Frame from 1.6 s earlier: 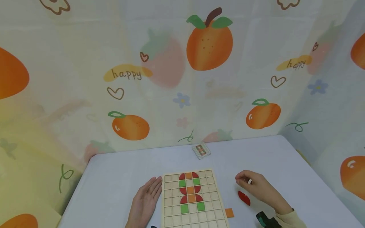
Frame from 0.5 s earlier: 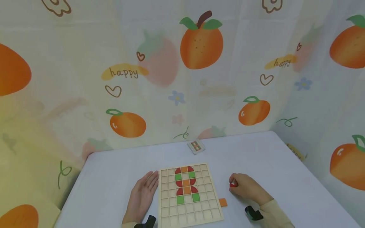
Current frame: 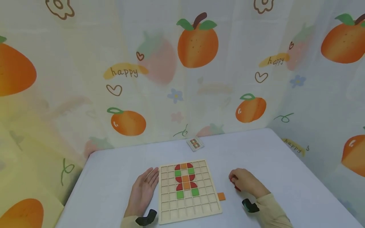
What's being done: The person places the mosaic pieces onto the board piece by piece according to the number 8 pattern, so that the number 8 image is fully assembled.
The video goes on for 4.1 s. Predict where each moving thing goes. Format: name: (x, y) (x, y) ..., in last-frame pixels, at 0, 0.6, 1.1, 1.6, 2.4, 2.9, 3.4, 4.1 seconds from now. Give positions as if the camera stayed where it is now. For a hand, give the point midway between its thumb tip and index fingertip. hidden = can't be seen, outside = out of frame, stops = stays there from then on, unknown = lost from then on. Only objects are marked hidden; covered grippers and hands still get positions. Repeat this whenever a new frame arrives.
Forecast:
red quarter-circle mosaic piece: (232, 178) (213, 174) (206, 177) (197, 187) (196, 198) stops
right hand: (227, 178) (207, 171) (200, 175) (194, 185) (192, 194) stops

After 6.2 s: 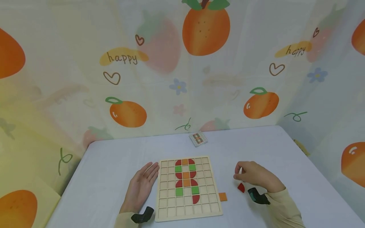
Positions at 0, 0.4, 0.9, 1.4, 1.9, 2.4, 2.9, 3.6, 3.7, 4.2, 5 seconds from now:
red quarter-circle mosaic piece: (241, 187) (241, 189) (241, 190) (237, 185) (233, 181) (225, 172) (215, 169) (187, 169) (184, 171) (184, 180) (181, 191)
right hand: (231, 176) (236, 181) (234, 185) (232, 182) (228, 180) (220, 170) (211, 168) (183, 166) (181, 170) (178, 179) (175, 189)

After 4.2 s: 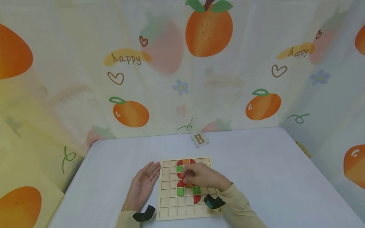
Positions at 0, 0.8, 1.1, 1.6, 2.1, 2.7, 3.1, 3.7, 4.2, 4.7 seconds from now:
red quarter-circle mosaic piece: (185, 180) (182, 191) (180, 195) (181, 200) stops
right hand: (179, 179) (176, 189) (175, 192) (176, 196) (177, 197) (186, 180) (197, 171) (207, 180) (215, 191) (220, 197)

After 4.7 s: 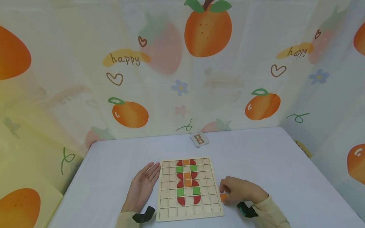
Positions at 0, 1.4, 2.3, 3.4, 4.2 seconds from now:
orange square mosaic piece: (224, 198) (210, 178) (190, 196) (189, 200) (189, 201)
right hand: (220, 197) (207, 176) (187, 193) (186, 197) unknown

